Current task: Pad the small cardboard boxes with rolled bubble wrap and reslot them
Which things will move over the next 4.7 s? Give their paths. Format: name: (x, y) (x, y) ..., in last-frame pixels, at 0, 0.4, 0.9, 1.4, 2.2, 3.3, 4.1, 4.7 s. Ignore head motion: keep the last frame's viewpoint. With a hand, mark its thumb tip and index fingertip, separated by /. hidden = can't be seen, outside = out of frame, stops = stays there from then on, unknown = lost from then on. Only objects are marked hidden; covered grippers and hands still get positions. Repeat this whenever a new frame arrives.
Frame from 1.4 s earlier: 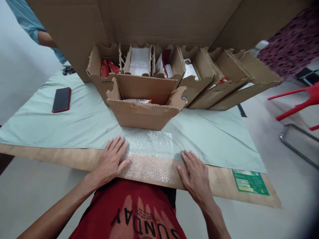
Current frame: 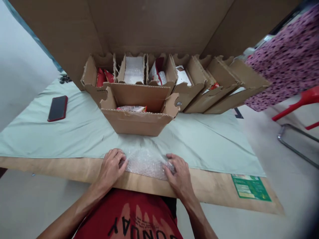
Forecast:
clear bubble wrap sheet: (147, 163) (174, 174) (177, 170) (177, 160) (176, 166) hidden hidden (155, 108)
left hand: (124, 158)/(124, 161) (161, 147)/(168, 143) (155, 193)/(173, 181) (165, 166)/(168, 158) (166, 164)/(169, 159) (118, 120)/(116, 102) (115, 123)/(120, 116) (120, 119)/(112, 105)
right hand: (166, 164)/(167, 164) (180, 194)/(186, 176) (192, 197)/(181, 186) (184, 188)/(181, 175) (180, 180)/(177, 174) unknown

